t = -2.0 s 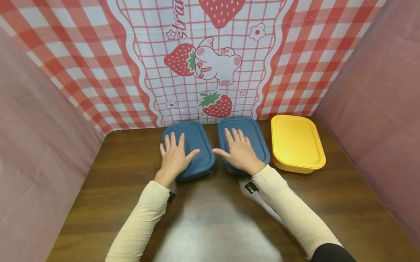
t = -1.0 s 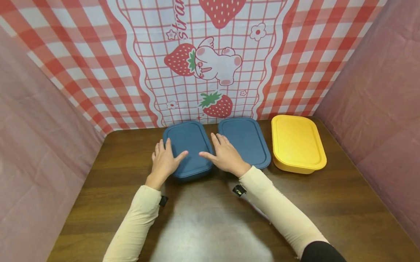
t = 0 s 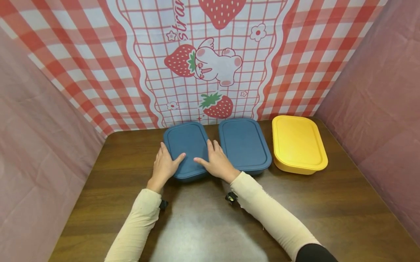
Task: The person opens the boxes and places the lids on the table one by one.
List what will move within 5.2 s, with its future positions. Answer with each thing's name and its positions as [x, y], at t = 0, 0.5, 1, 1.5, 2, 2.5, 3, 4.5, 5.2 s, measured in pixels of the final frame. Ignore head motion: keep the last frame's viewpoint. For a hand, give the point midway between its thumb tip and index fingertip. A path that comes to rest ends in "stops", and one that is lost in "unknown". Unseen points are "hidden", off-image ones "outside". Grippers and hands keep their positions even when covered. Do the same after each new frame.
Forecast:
blue rectangular box: [190, 157] [190, 157] [190, 157] [190, 157] [190, 157] [189, 157] [187, 157] [168, 155] [160, 155]
blue box lid: [189, 150] [189, 150] [189, 150] [189, 150] [189, 150] [189, 150] [187, 150] [167, 147] [159, 148]

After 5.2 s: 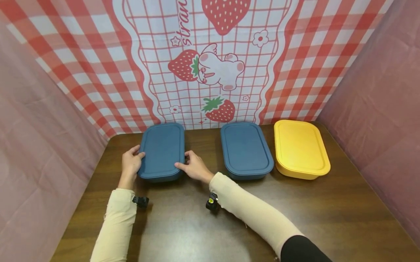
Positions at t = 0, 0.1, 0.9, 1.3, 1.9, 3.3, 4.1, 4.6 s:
left hand: [146, 148] [144, 148] [142, 149] [143, 149] [143, 150] [152, 149] [164, 161] [169, 170]

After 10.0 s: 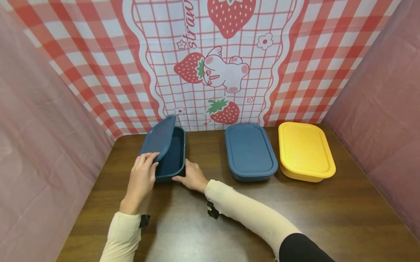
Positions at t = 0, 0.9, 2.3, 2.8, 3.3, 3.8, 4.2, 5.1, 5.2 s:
blue box lid: [158, 140] [149, 136] [132, 139] [129, 140] [127, 141] [129, 144] [129, 147] [127, 148] [126, 149]
left hand: [163, 157] [147, 155] [126, 154] [121, 154] [118, 154] [119, 156] [121, 158] [117, 161] [116, 162]

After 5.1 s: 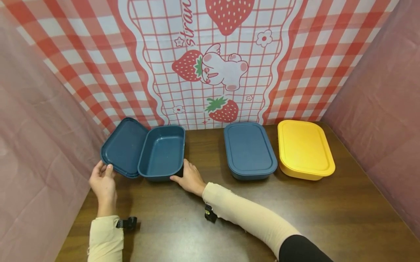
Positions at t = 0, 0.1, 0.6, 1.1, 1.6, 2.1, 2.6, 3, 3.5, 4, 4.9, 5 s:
blue box lid: [125, 148] [124, 149] [123, 150] [122, 152] [122, 154] [123, 156] [124, 157] stops
left hand: [115, 161] [114, 161] [111, 165] [109, 170] [110, 174] [110, 178] [111, 181] [111, 183] [113, 185] [109, 176] [130, 157] [131, 156]

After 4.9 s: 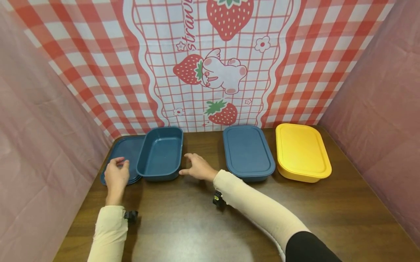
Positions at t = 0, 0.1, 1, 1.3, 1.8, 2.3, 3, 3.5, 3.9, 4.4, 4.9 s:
left hand: [130, 158] [132, 157] [153, 148] [160, 148] [171, 145] [181, 142] [200, 146] [212, 149] [221, 152] [230, 153] [233, 158]
right hand: [186, 164] [186, 163] [192, 156] [195, 153] [203, 150] [211, 147] [227, 146] [239, 147] [247, 148] [254, 150] [260, 151]

